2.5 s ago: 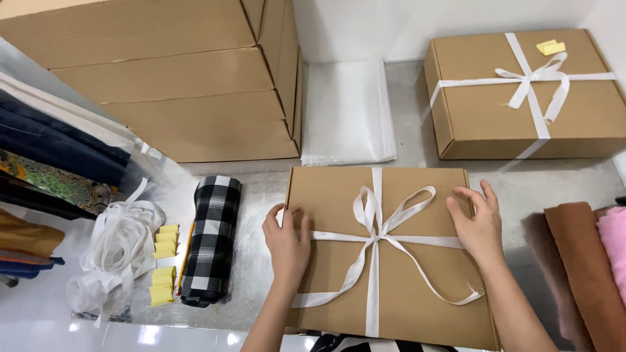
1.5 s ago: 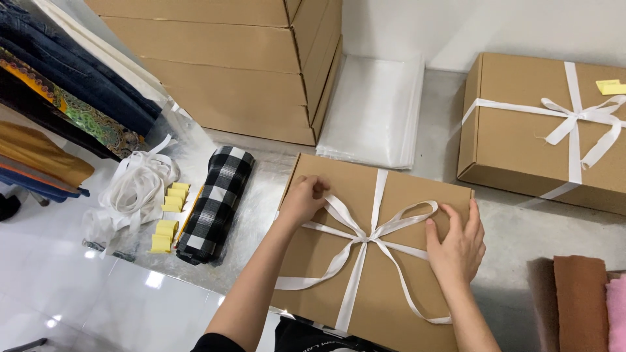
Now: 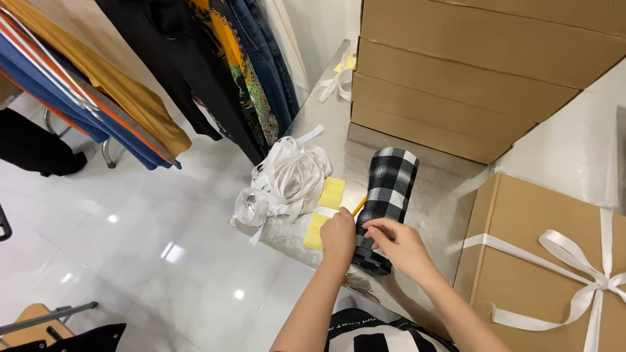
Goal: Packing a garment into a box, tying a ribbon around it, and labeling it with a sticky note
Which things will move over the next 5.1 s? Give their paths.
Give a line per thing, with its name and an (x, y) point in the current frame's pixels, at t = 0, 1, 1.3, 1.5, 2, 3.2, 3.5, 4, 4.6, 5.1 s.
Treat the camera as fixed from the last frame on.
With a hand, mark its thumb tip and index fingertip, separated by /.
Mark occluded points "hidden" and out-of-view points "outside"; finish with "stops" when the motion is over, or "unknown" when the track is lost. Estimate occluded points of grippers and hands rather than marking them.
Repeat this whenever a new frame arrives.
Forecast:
yellow pencil: (356, 209) (383, 229) (388, 209) (379, 210) (333, 233) (336, 228) (336, 227) (339, 228) (344, 228) (361, 229)
yellow sticky note: (314, 238) (316, 239) (315, 235) (316, 238) (315, 235) (307, 235) (307, 233) (314, 236) (316, 233) (328, 225)
small stack of yellow sticky notes: (319, 225) (319, 225) (319, 225) (319, 225) (317, 225) (303, 224) (304, 223) (312, 225) (322, 222) (321, 219)
left hand: (345, 222)/(343, 221) (307, 252)/(305, 245) (311, 247)/(306, 244) (313, 246)/(306, 240) (306, 241)/(303, 240) (302, 243)/(300, 244) (304, 242)/(302, 242) (308, 246)/(306, 245) (307, 239)/(303, 234) (326, 235)/(322, 227)
right hand: (372, 230)/(364, 226) (370, 213)/(361, 218) (372, 202)/(370, 194) (359, 206)/(361, 204) (322, 245)/(324, 237) (318, 234)/(316, 224) (319, 235)/(318, 229) (324, 234)/(325, 239) (334, 227)/(334, 239) (339, 216)/(339, 225)

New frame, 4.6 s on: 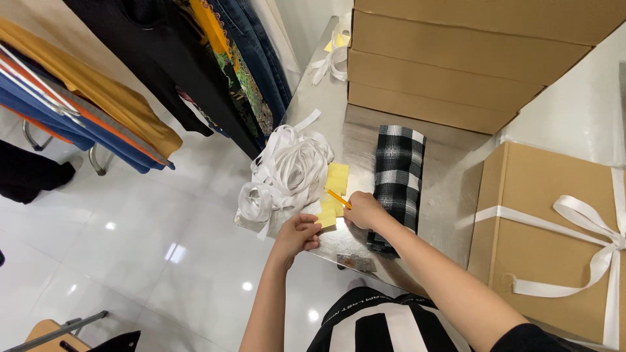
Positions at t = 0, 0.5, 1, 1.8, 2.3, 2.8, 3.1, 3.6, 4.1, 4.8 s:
yellow pencil: (356, 210) (379, 209) (523, 230) outside outside outside outside outside outside outside
yellow sticky note: (327, 218) (341, 208) (473, 209) outside outside outside outside outside outside outside
white ribbon tied in a bow: (616, 246) (616, 246) (616, 246) (604, 239) (609, 239) stops
left hand: (320, 225)/(315, 221) (342, 219)/(336, 211) (469, 220)/(462, 206) outside outside outside outside outside outside outside
right hand: (346, 210)/(347, 222) (354, 198)/(354, 208) (492, 214)/(485, 214) outside outside outside outside outside outside outside

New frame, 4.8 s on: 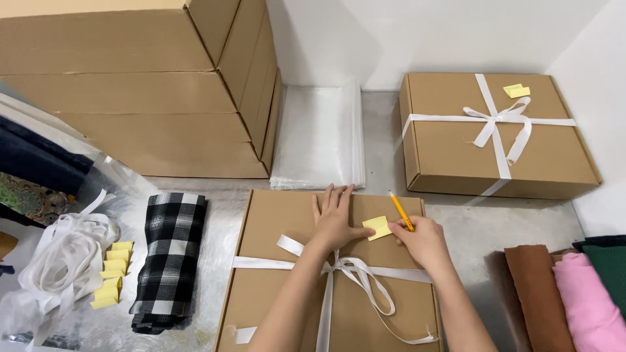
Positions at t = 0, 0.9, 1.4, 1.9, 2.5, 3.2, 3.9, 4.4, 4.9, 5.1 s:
yellow pencil: (407, 221) (382, 221) (391, 210) (395, 213) (419, 195) (379, 228) (376, 238) (395, 232) (393, 208) (391, 207)
yellow sticky note: (378, 228) (357, 228) (357, 227) (356, 227) (356, 229) (351, 231) (346, 235) (347, 234) (352, 231) (350, 228)
left hand: (374, 236)/(352, 186) (350, 234)/(336, 188) (350, 231)/(336, 188) (345, 209)/(337, 189) (350, 235)/(335, 190) (346, 237)/(332, 188) (338, 239)/(330, 192) (341, 238)/(330, 192) (347, 235)/(333, 188) (346, 236)/(332, 187)
right hand: (390, 227)/(393, 230) (366, 231)/(374, 235) (355, 215)/(375, 209) (365, 212)/(376, 207) (405, 194)/(406, 191) (349, 205)/(354, 203) (352, 205)/(353, 205) (352, 205)/(360, 210) (366, 209)/(365, 223) (367, 205)/(366, 221)

